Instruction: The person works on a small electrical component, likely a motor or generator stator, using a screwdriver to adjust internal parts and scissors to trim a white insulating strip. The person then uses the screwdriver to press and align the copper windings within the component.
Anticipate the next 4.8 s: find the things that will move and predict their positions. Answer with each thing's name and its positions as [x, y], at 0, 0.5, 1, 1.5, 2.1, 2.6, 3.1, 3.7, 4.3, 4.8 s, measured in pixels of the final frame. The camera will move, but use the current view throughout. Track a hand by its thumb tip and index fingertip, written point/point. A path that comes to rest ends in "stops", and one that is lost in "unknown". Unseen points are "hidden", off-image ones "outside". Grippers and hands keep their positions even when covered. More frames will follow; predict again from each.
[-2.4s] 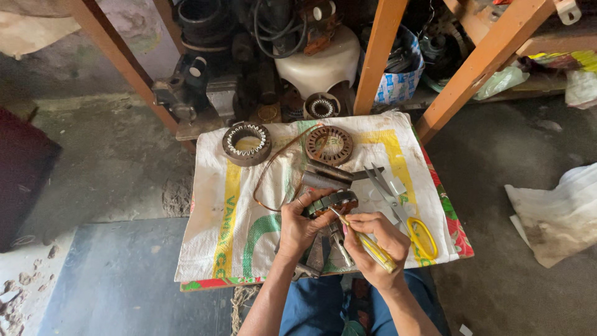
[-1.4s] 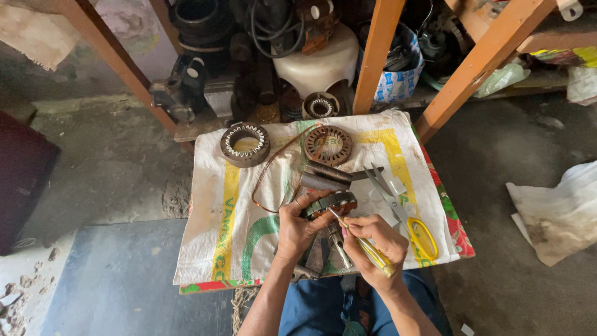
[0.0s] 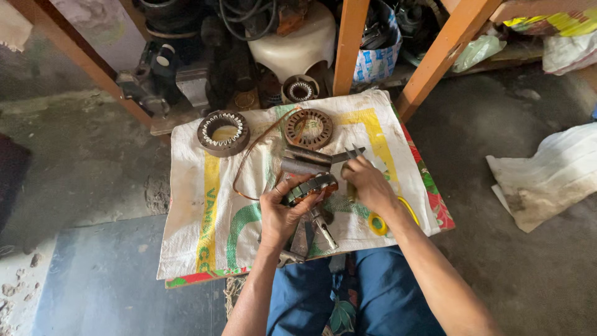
yellow-handled screwdriver: [351, 188] [338, 193] [338, 193] hidden hidden hidden hidden hidden hidden hidden
small white insulating strip: hidden hidden hidden [333, 185] [320, 188] [318, 187] stops
right hand: [353, 186]/[349, 186] [368, 208]/[361, 203] [368, 196]/[362, 197] [333, 199]/[333, 179] [324, 187]/[323, 183] [325, 186]/[326, 181] [322, 191]/[322, 186] [329, 194]/[317, 184] [329, 198]/[315, 188] [327, 198]/[315, 189]

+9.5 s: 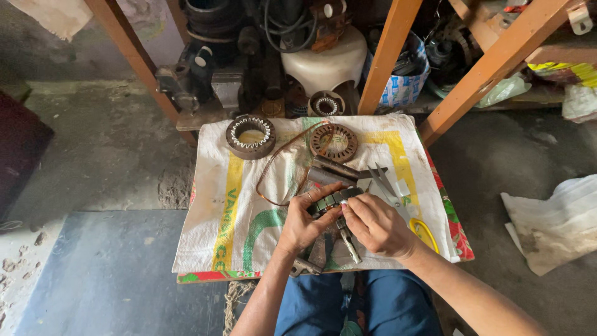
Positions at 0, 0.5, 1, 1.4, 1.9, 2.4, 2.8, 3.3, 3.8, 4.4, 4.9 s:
yellow-handled screwdriver: hidden hidden hidden hidden hidden hidden hidden [360, 210] [366, 203] [374, 194] [385, 185]
right hand: [350, 216]/[347, 204] [349, 219]/[348, 206] [348, 217]/[347, 205] [352, 212]/[346, 205] [357, 211]/[350, 202] [362, 217]/[349, 202] [364, 217]/[350, 202] [372, 228]/[372, 225] [349, 215]/[348, 208] [376, 202]/[365, 193] [380, 203]/[381, 196]

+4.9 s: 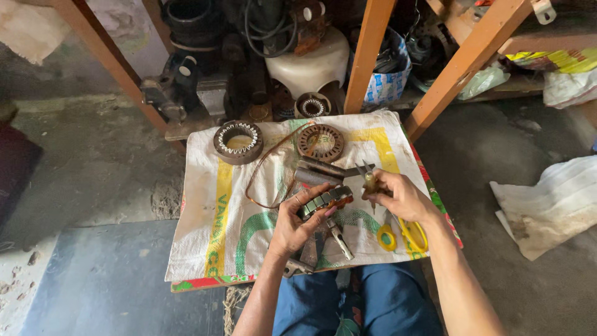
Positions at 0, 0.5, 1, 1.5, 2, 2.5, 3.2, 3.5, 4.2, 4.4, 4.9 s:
yellow-handled screwdriver: [369, 181] [394, 172] [348, 178] [328, 185] [342, 184] [354, 189] [356, 189] [355, 188] [363, 193] stops
right hand: [368, 199]/[369, 192] [395, 182]/[400, 164] [342, 185]/[339, 176] [321, 197]/[329, 190] [333, 190]/[340, 173] [343, 195]/[350, 183] [343, 195]/[350, 184] [341, 196]/[348, 184] [351, 198]/[356, 186] stops

